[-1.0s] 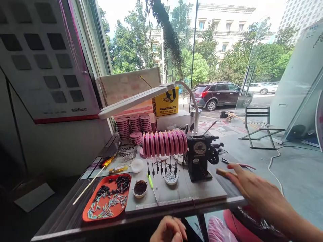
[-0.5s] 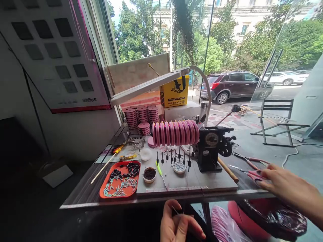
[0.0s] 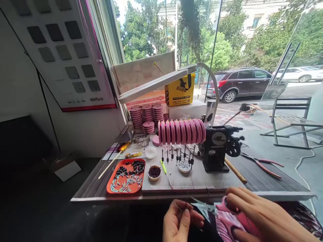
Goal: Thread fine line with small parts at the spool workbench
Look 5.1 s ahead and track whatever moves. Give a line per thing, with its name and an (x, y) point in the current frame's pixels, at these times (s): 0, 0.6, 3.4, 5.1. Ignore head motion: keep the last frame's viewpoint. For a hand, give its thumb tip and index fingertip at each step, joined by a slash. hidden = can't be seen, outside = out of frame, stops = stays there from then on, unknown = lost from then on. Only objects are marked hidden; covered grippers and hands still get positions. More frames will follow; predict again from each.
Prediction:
pink-handled scissors: (244, 189) (216, 215) hidden hidden
left hand: (190, 208)/(192, 211) (189, 203)/(189, 213) (151, 163)/(156, 163) unknown

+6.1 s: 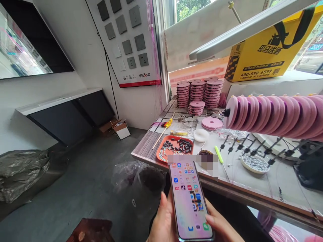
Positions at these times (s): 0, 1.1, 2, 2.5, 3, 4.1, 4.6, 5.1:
smartphone: (190, 200) (191, 203) (196, 204) (197, 206) (197, 206) (196, 206) (197, 205) (203, 207)
left hand: (164, 191)/(186, 181) (169, 192)/(189, 185) (175, 194)/(194, 186) (175, 194)/(195, 188) (174, 194)/(192, 185) (174, 194)/(192, 185) (174, 194)/(193, 186) (181, 202)/(200, 188)
right hand: (203, 211)/(186, 192) (204, 213)/(186, 200) unknown

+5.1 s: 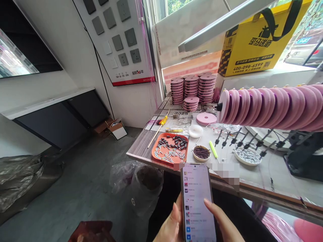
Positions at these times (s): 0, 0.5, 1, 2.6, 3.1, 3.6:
smartphone: (198, 204) (193, 201) (193, 200) hidden (187, 195) (183, 194)
left hand: (176, 201)/(195, 185) (168, 193)/(187, 183) (168, 192)/(187, 182) unknown

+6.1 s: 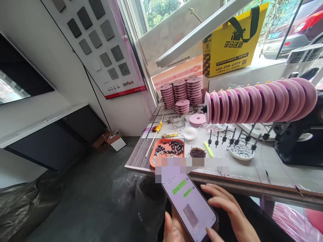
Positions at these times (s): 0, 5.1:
smartphone: (189, 203) (190, 211)

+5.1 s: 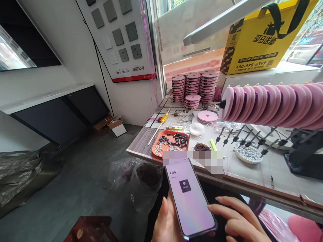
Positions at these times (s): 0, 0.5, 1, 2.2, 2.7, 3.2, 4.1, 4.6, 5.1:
smartphone: (189, 198) (189, 197) (190, 198) (194, 199) (194, 199) (194, 199) (194, 199) (195, 199) (198, 203)
left hand: (162, 194)/(186, 179) (163, 194)/(187, 179) (165, 195)/(189, 179) (168, 198)/(191, 180) (169, 197)/(191, 180) (169, 198)/(190, 181) (170, 198)/(193, 183) (169, 197)/(192, 182) (172, 199)/(197, 186)

